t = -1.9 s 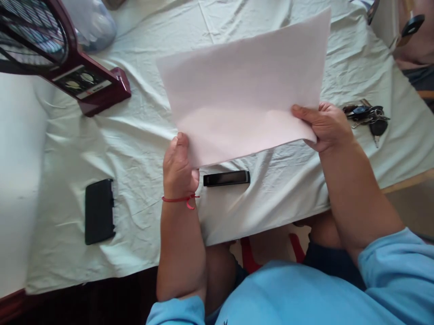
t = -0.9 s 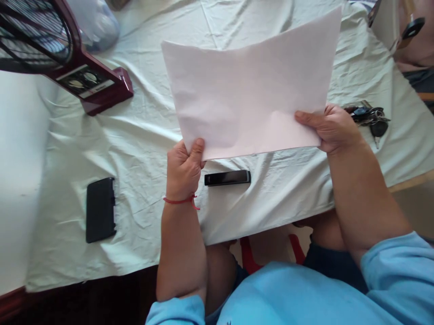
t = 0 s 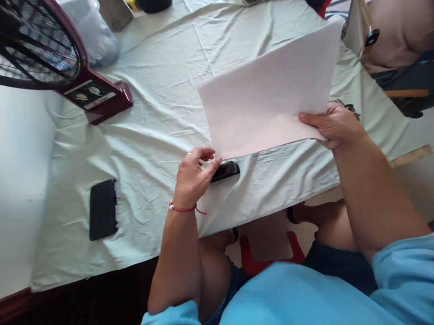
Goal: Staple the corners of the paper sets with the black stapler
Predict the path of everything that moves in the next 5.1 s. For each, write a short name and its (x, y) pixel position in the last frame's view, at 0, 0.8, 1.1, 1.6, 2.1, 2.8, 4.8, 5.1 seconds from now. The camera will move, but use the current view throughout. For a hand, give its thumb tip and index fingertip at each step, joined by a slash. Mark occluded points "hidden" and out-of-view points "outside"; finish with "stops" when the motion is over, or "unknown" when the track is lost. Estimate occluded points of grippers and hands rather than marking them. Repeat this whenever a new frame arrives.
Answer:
stack of white paper sheets: (271, 97) (271, 110) (267, 115) (261, 123) (260, 89) (236, 102) (246, 99) (243, 101)
black stapler: (221, 172) (204, 170) (204, 169) (208, 170) (212, 178) stops
left hand: (220, 160)/(215, 155) (211, 174)/(212, 166) (214, 170)/(213, 164) (215, 170)/(217, 168) (192, 138)/(188, 145) (194, 145)/(180, 156) (154, 171)/(140, 167) (182, 133)/(180, 139)

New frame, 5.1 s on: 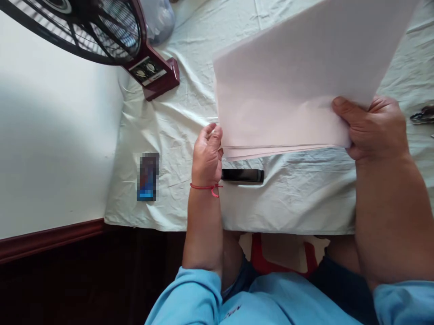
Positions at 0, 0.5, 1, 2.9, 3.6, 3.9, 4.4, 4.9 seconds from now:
stack of white paper sheets: (302, 88) (290, 102) (294, 92) (267, 90) (279, 112) (277, 90) (283, 95) (281, 99)
left hand: (221, 121)/(217, 126) (225, 134)/(219, 149) (222, 132)/(219, 142) (195, 133)/(194, 143) (216, 137)/(209, 139) (209, 128)/(208, 145) (215, 126)/(216, 143) (214, 130)/(215, 134)
right hand: (325, 99)/(337, 103) (321, 106)/(329, 108) (325, 100)/(333, 97) (318, 117)/(322, 105) (300, 130)/(319, 117) (310, 114)/(322, 109) (311, 113)/(323, 108) (309, 115)/(320, 112)

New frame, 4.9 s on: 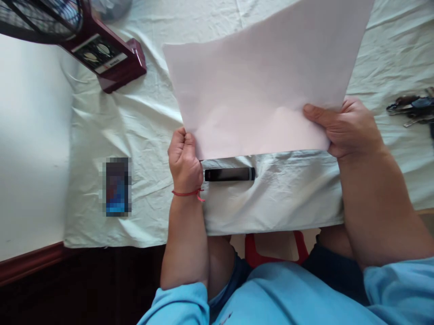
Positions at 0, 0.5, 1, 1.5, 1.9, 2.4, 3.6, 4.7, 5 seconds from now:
stack of white paper sheets: (266, 90) (291, 68) (284, 82) (285, 90) (281, 95) (276, 101) (288, 86) (268, 88) (270, 95)
black stapler: (229, 174) (229, 174) (207, 155) (196, 155) (192, 154) (188, 154) (208, 163) (218, 176) (218, 176)
left hand: (192, 127)/(195, 131) (226, 158)/(211, 140) (200, 165)/(212, 150) (190, 165)/(199, 146) (187, 164)/(194, 144) (187, 164)/(193, 145) (208, 151)/(211, 155) (202, 140)/(197, 152) (192, 138)/(191, 144)
right hand: (296, 108)/(306, 105) (308, 98)/(322, 90) (301, 104)/(313, 102) (301, 106)/(315, 103) (301, 111)/(311, 110) (300, 115)/(307, 112) (305, 106)/(318, 103) (303, 105)/(313, 97) (302, 108)/(309, 100)

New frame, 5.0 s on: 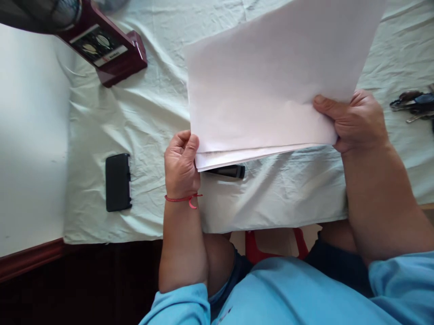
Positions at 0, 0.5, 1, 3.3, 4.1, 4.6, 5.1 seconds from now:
stack of white paper sheets: (277, 88) (275, 89) (276, 87) (265, 115) (261, 78) (243, 101) (260, 125)
left hand: (197, 132)/(195, 139) (200, 133)/(195, 140) (207, 137)/(201, 137) (198, 131)/(189, 131) (195, 125)/(198, 131) (197, 132)/(192, 129) (191, 127)/(192, 132)
right hand: (309, 102)/(315, 95) (307, 104)/(312, 100) (309, 100)/(313, 95) (287, 125)/(299, 119) (292, 122)/(298, 102) (292, 123)/(300, 116) (296, 123)/(293, 118)

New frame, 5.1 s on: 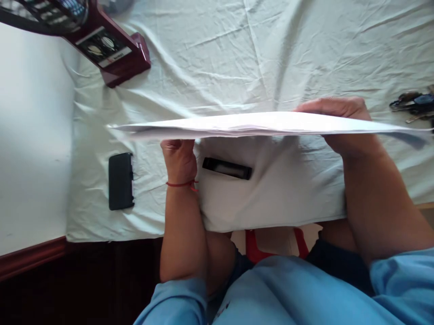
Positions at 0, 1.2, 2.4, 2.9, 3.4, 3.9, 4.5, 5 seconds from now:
stack of white paper sheets: (261, 125) (260, 73) (293, 89) (290, 91) (285, 100) (286, 92) (298, 89) (302, 93)
black stapler: (227, 169) (227, 169) (227, 169) (227, 169) (227, 169) (214, 156) (207, 153) (204, 152)
left hand: (194, 126)/(194, 131) (193, 121)/(200, 126) (227, 140)/(221, 139) (239, 163)/(212, 121) (232, 176)/(226, 149) (219, 163)/(216, 152) (210, 159)/(209, 147) (208, 157)/(204, 147)
right hand: (297, 122)/(294, 118) (300, 108)/(308, 106) (313, 117)/(318, 108) (317, 114)/(321, 103) (308, 120)/(312, 112) (308, 118)/(313, 112) (319, 116)/(324, 110) (321, 115)/(325, 110)

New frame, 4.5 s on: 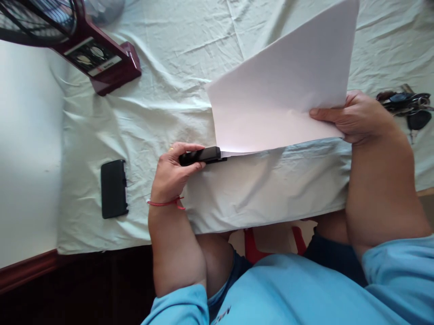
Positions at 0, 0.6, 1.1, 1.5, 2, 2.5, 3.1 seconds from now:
stack of white paper sheets: (286, 92) (290, 95) (282, 93) (282, 93) (281, 92) (278, 65) (267, 76)
black stapler: (201, 156) (199, 155) (200, 155) (204, 154) (205, 155) (209, 161) (209, 161)
left hand: (206, 162)/(203, 151) (203, 161)/(199, 151) (203, 161)/(202, 151) (208, 153)/(206, 150) (211, 154)/(207, 153) (178, 133)/(181, 137) (198, 136)/(193, 148)
right hand: (307, 117)/(311, 111) (309, 116)/(313, 111) (303, 116)/(307, 109) (303, 116)/(307, 110) (301, 114)/(306, 107) (306, 99)/(316, 87) (301, 106)/(308, 95)

